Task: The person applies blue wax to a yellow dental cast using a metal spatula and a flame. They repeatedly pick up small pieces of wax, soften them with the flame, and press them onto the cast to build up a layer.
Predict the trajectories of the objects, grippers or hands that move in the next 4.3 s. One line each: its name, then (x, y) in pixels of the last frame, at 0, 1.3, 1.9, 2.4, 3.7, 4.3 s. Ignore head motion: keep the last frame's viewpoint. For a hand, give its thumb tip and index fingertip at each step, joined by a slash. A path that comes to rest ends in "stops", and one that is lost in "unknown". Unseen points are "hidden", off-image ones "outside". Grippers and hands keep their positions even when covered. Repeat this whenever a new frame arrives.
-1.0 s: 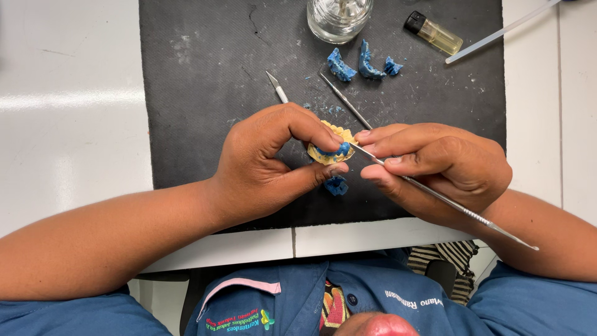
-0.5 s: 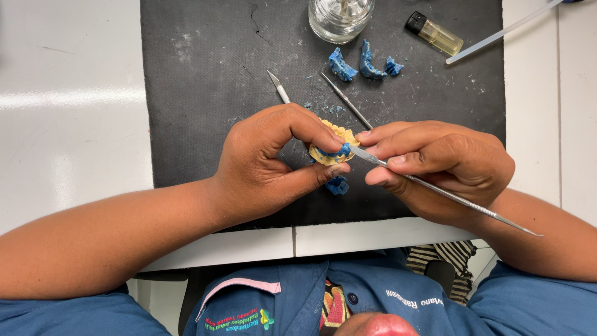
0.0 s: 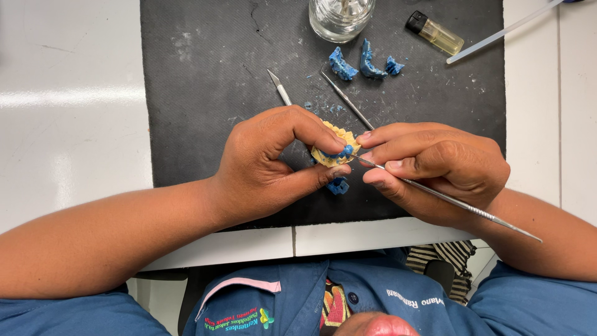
long metal wax spatula with ribbed grip: (446, 197) (442, 203) (449, 205) (447, 206) (448, 214) (453, 214)
right hand: (366, 178)/(396, 170) (364, 174)/(395, 175) (370, 182)/(402, 174) (367, 178)/(401, 178) (370, 186)/(400, 182) (374, 183)/(406, 178)

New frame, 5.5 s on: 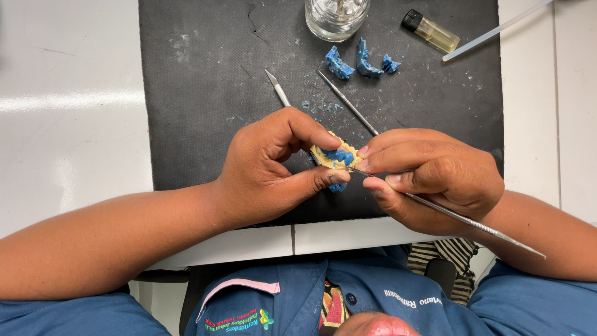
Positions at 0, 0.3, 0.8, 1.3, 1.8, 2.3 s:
yellow dental cast with blue wax: (337, 155) (340, 160) (339, 150) (317, 114) (313, 118) (313, 118)
long metal wax spatula with ribbed grip: (449, 212) (455, 211) (457, 178) (379, 244) hidden hidden
left hand: (338, 181)/(331, 146) (340, 187)/(335, 153) (335, 174)/(333, 121) (323, 139)/(309, 107) (315, 132)/(304, 101) (316, 132)/(306, 104)
right hand: (364, 189)/(396, 181) (380, 189)/(408, 179) (393, 165)/(408, 150) (390, 128)/(397, 122) (368, 256)/(370, 241) (367, 265)/(363, 254)

